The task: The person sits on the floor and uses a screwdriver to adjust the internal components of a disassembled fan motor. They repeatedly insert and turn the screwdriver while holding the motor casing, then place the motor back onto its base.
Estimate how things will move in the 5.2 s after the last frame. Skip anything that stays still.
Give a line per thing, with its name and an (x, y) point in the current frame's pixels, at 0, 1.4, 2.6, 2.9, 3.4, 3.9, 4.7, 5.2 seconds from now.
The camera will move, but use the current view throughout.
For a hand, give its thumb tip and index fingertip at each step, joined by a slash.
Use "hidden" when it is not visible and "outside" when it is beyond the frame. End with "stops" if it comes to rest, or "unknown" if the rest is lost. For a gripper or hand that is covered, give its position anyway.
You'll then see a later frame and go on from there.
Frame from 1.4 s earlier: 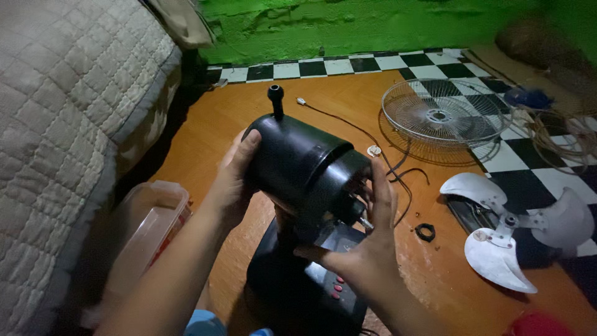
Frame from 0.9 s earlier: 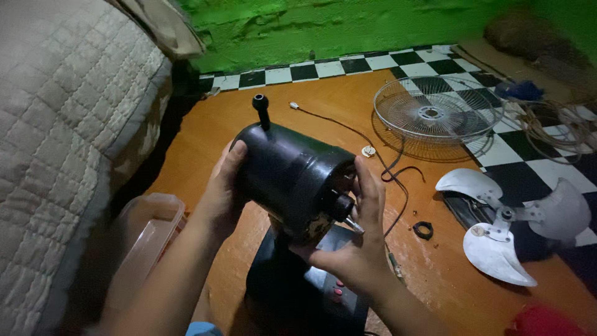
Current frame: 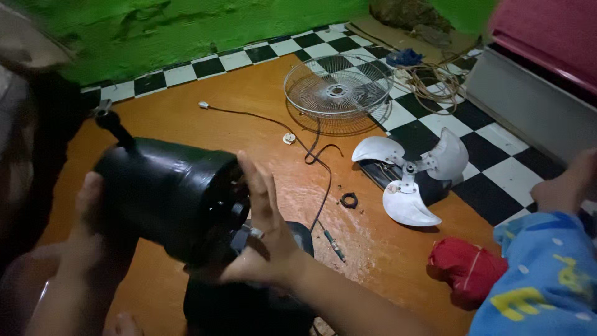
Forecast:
black table fan body with motor housing: (159, 194) (166, 193) (174, 186) (166, 187) (162, 185) (165, 186) stops
round black motor front cover: (222, 210) (215, 199) (213, 205) (187, 212) (177, 211) (196, 205) (195, 209) (205, 204)
left hand: (95, 178)/(144, 168) (105, 170)/(156, 162) (104, 164)/(155, 155) (115, 188)/(153, 171) (174, 223)/(189, 212) (209, 232)/(216, 212) (211, 229)/(219, 212) (210, 220)/(216, 200)
right hand: (195, 278)/(249, 160) (198, 269)/(243, 155) (233, 278)/(247, 210) (238, 273)/(252, 206) (196, 282)/(249, 198) (187, 262)/(236, 165) (209, 238)/(233, 161) (224, 219)/(234, 155)

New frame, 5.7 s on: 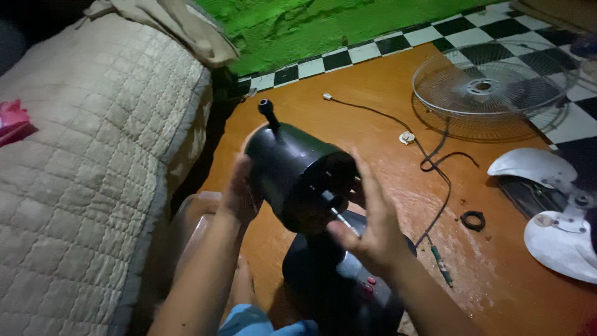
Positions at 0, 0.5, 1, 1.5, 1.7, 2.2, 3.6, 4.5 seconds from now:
left hand: (241, 158)/(262, 135) (250, 163)/(268, 134) (250, 165)/(275, 140) (248, 160)/(283, 149) (248, 156)/(284, 142) (244, 148)/(285, 127) (244, 137)/(275, 116) (259, 115)/(279, 120)
right hand: (329, 224)/(356, 149) (342, 205)/(352, 143) (305, 236)/(355, 145) (310, 255)/(366, 154) (317, 237)/(358, 154) (335, 221)/(349, 157) (356, 225)/(374, 179) (350, 179)/(343, 174)

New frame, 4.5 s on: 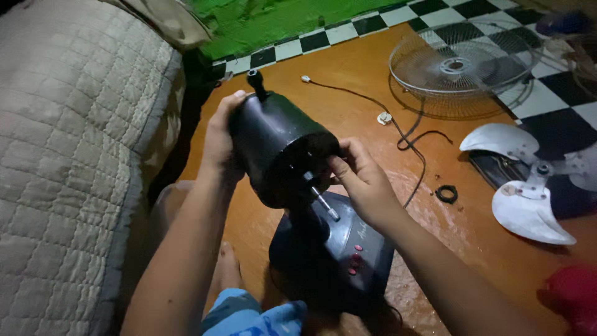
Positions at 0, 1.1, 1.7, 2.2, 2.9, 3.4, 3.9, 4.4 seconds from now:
round black motor front cover: (301, 173) (302, 174) (308, 171) (309, 167) (313, 164) (318, 160) (311, 159) (315, 170)
left hand: (236, 93)/(258, 99) (241, 94)/(262, 101) (211, 137)/(254, 126) (209, 134)/(254, 123) (270, 196)/(272, 165) (284, 195)/(278, 164) (279, 192)/(276, 175) (267, 172)/(280, 171)
right hand: (332, 159)/(325, 154) (317, 212)/(338, 145) (323, 215)/(332, 140) (327, 205)/(340, 139) (349, 176)/(341, 132) (305, 217)/(324, 168) (297, 216)/(341, 133) (297, 219)/(338, 127)

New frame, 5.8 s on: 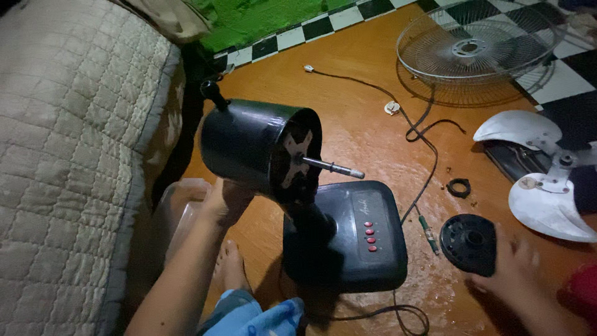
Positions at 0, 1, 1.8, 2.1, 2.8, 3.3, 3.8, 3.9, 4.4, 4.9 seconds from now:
black table fan body with motor housing: (261, 151) (259, 152) (250, 153) (249, 151) (252, 141) (253, 135) (259, 153) (261, 153) (260, 157) (272, 140)
left hand: (254, 171)/(258, 163) (232, 159)/(243, 152) (238, 183)/(233, 165) (239, 194)/(231, 161) (207, 175)/(235, 139) (183, 144)/(213, 113) (267, 195)/(266, 174) (296, 216)/(297, 191) (310, 211)/(308, 180) (308, 203)/(318, 161)
right hand: (469, 274)/(500, 221) (285, 220)/(285, 205) (284, 219)/(285, 196) (284, 218)/(286, 195) (290, 223)/(296, 186) (296, 180)/(312, 132) (305, 157)/(301, 130) (307, 152)/(300, 129) (314, 145)/(299, 126) (318, 150)/(309, 115)

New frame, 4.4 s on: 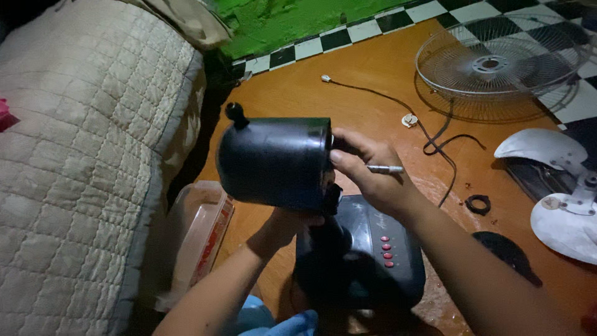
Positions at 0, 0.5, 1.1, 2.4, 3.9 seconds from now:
black table fan body with motor housing: (278, 165) (291, 149) (295, 142) (293, 161) (303, 148)
left hand: (324, 221)/(323, 190) (323, 213)/(335, 171) (324, 212)/(342, 184) (267, 110)/(260, 105) (345, 202)/(346, 175)
right hand: (336, 157)/(321, 136) (340, 162)/(332, 127) (339, 146)/(337, 118) (335, 163)/(330, 140) (333, 170)/(347, 133)

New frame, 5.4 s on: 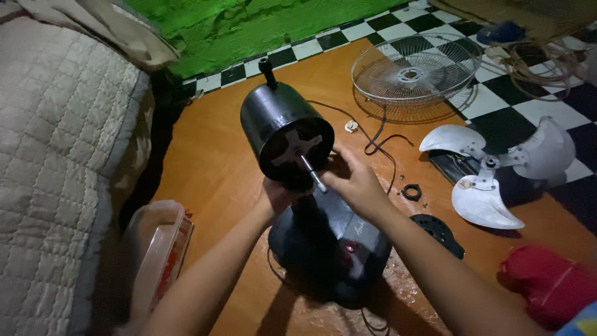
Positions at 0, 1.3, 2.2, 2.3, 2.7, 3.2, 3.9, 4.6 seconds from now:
black table fan body with motor housing: (286, 138) (285, 134) (297, 135) (296, 135) (291, 139) (295, 137) stops
left hand: (310, 187)/(301, 164) (290, 180)/(228, 113) (280, 175)/(255, 97) (276, 177)/(251, 102) (292, 206)/(281, 150) (302, 197)/(302, 173) (301, 198)/(302, 174) (301, 197)/(300, 170)
right hand: (329, 175)/(325, 149) (329, 169)/(323, 161) (287, 87)/(285, 58) (286, 94)/(283, 70) (329, 153)/(330, 102) (335, 160)/(338, 120) (296, 86)/(284, 106) (297, 88)/(288, 93)

